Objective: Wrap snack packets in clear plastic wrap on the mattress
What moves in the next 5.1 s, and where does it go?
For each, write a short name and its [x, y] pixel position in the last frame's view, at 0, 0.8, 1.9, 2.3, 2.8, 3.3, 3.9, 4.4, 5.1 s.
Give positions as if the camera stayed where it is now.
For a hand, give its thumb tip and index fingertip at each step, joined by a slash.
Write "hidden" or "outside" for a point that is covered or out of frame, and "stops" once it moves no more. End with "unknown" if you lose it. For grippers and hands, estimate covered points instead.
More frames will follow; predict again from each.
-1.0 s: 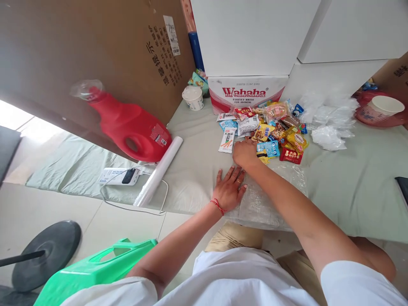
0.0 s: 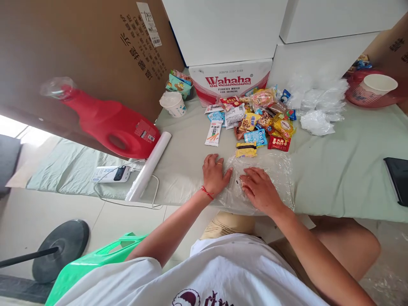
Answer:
pink snack packet: [243, 181] [238, 172] [250, 176] [246, 179] [257, 174] [257, 172] [276, 158] [241, 177] [245, 174]
left hand: [230, 168]/[225, 161] [224, 160]/[218, 158] [230, 167]/[232, 156] [230, 169]/[228, 155] [230, 169]/[228, 156] [234, 173]/[227, 156] unknown
right hand: [246, 185]/[240, 177] [236, 174]/[235, 163] [243, 218]/[234, 205] [253, 180]/[237, 174] [258, 161]/[250, 163] [258, 179]/[253, 166] [274, 166]/[265, 149] [243, 183]/[237, 171] [299, 134]/[298, 121]

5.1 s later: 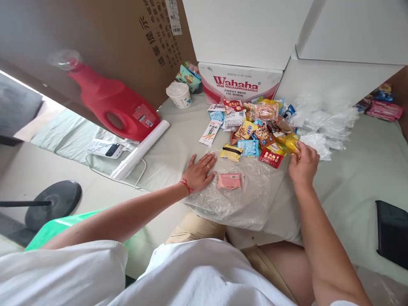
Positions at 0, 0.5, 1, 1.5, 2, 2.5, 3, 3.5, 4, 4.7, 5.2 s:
dark red-brown snack packet: [279, 128] [270, 129] [285, 135] [222, 185] [220, 186] [226, 178] [227, 182] [226, 181] [225, 184] [225, 185] [228, 185]
clear plastic wrap sheet: [233, 192] [233, 192] [233, 192] [233, 192] [233, 192] [233, 192] [233, 192] [233, 192] [224, 189] [233, 196] [238, 195]
left hand: [215, 172]/[218, 158] [215, 172]/[217, 158] [215, 173]/[217, 159] [214, 173]/[217, 159] [213, 173]/[216, 160] [213, 173]/[216, 160] [210, 171]/[217, 160] [201, 163]/[205, 155] [199, 172]/[201, 156] [212, 191]/[230, 181] [209, 201]/[218, 188]
right hand: [292, 154]/[295, 141] [270, 135]/[274, 130] [271, 142]/[277, 132] [220, 194]/[217, 171] [219, 192]/[218, 171] [222, 189]/[221, 170] [223, 188]/[223, 172] [230, 159]/[232, 145] [221, 183]/[219, 180] [223, 197]/[217, 192] [249, 207]/[248, 198]

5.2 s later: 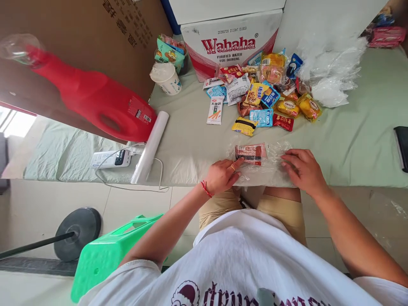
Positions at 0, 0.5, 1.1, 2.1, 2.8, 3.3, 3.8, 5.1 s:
pink snack packet: [251, 153] [246, 152] [242, 153] [240, 154] [240, 154] [241, 153] [236, 156] [253, 151]
dark red-brown snack packet: [250, 156] [246, 155] [244, 154] [243, 154] [242, 155] [242, 155] [237, 157] [253, 153]
clear plastic wrap sheet: [260, 164] [256, 166] [251, 164] [249, 165] [247, 163] [246, 159] [248, 159] [259, 151]
left hand: [240, 173]/[243, 160] [243, 172]/[248, 160] [231, 153]/[226, 128] [231, 165]/[226, 173] [226, 158]/[228, 158] [225, 153]/[221, 153] [225, 155]/[222, 157] [248, 150]/[239, 142]
right hand: [281, 166]/[277, 159] [257, 161]/[251, 159] [249, 153]/[243, 151] [244, 148]/[246, 151] [246, 146]/[249, 152] [244, 145]/[248, 150] [240, 159]/[233, 158] [277, 148]/[277, 150]

